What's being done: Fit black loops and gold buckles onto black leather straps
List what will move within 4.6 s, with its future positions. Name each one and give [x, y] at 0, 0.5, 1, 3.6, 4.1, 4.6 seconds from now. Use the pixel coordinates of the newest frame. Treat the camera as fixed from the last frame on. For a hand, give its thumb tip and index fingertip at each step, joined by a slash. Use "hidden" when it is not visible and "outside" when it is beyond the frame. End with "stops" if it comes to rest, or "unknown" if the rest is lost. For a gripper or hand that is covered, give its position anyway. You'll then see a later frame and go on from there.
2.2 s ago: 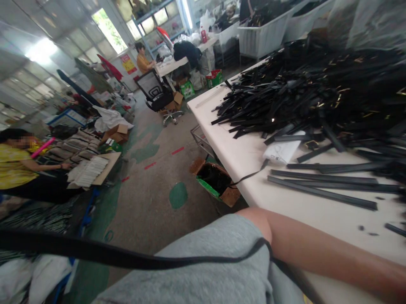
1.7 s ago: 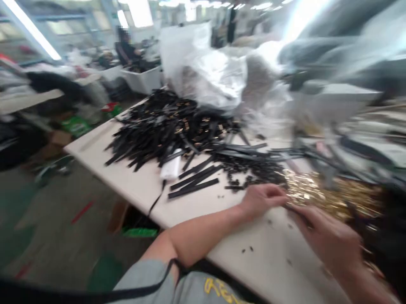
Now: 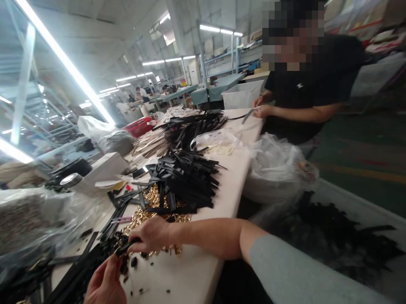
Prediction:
left hand: [112, 259]/[110, 262] [126, 251]/[125, 252] [125, 251]/[112, 250] unknown

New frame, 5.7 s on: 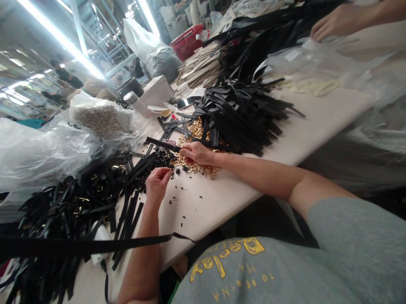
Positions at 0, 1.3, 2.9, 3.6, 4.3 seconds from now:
black leather strap: [166, 145] [166, 148] [170, 170] [165, 149] [167, 143]
small black loop: [171, 173] [183, 170] hidden hidden hidden
left hand: [172, 171]/[170, 171] [184, 174]/[182, 173] unknown
right hand: [178, 152]/[186, 158] [180, 156]/[187, 161] [179, 171]/[185, 173] [180, 155]/[188, 160] [181, 150]/[188, 155]

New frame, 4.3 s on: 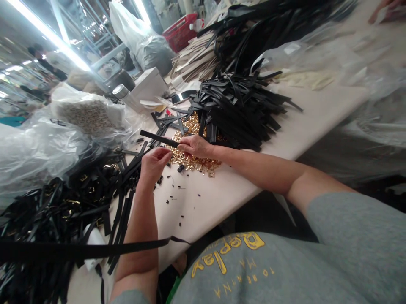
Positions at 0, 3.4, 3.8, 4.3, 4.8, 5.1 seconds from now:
black leather strap: [162, 139] [169, 159] [158, 155] [155, 167] [155, 164] [158, 164]
gold buckle: [171, 155] hidden [172, 163] [174, 166] [172, 160] [172, 169]
left hand: [173, 154]/[171, 155] [178, 166]/[178, 164] [176, 166]/[172, 165] [166, 162]/[169, 163] [169, 160]/[173, 157] [167, 161]/[172, 157]
right hand: [177, 147]/[185, 152] [181, 171]/[180, 173] [174, 163]/[177, 166] [176, 167]/[177, 171] [174, 163]/[178, 169] [170, 164]/[172, 166]

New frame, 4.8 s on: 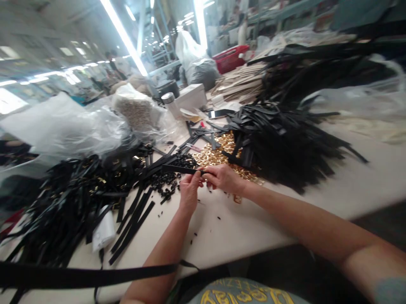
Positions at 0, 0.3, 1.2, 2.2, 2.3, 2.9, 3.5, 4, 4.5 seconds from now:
black leather strap: [185, 171] [189, 171] [98, 185] hidden hidden hidden hidden hidden hidden
gold buckle: [202, 171] [201, 180] hidden hidden hidden hidden hidden hidden hidden
left hand: [201, 171]/[203, 169] [199, 171]/[204, 169] [93, 178]/[98, 178] [99, 192]/[91, 180] [93, 195]/[86, 182] [79, 196]/[69, 185] [83, 200]/[66, 196] [155, 166]/[152, 162] [219, 141]/[213, 134]
right hand: [204, 176]/[206, 182] [201, 176]/[200, 177] [209, 165]/[209, 164] unknown

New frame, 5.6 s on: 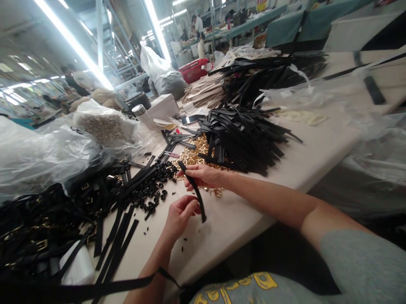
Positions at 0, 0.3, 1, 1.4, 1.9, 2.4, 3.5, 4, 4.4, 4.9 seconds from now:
black leather strap: [195, 191] [192, 194] [184, 187] [187, 190] [195, 175] [182, 187] [189, 174] [190, 174] [188, 174] [185, 178]
small black loop: hidden hidden hidden hidden hidden hidden [159, 190] [166, 187] [173, 184] [181, 180]
left hand: [194, 200]/[196, 200] [178, 190]/[176, 188] [173, 188]/[169, 182] [184, 192]/[187, 190] [182, 195]/[186, 204] [177, 189]/[177, 192] [159, 190]/[158, 190] unknown
right hand: [183, 173]/[180, 177] [184, 194]/[190, 200] [186, 190]/[185, 188] [190, 189]/[191, 189] [192, 177]/[196, 178] [186, 187]/[188, 184] [195, 172]/[198, 174] [192, 176]/[197, 176] [194, 174]/[193, 175] [188, 176]/[192, 177]

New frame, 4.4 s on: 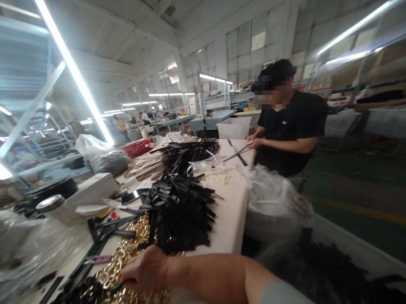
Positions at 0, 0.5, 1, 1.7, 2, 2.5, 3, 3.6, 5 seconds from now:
black leather strap: [119, 287] [112, 298] [115, 303] [113, 302] outside [108, 283] [111, 284] [108, 282] [115, 272]
right hand: [127, 283]/[128, 283] [117, 291]/[124, 289] outside/[122, 296] outside/[110, 296] outside/[125, 298] [121, 277]/[121, 276] [120, 281]/[124, 276] [116, 283]/[119, 278] [119, 273]/[119, 268]

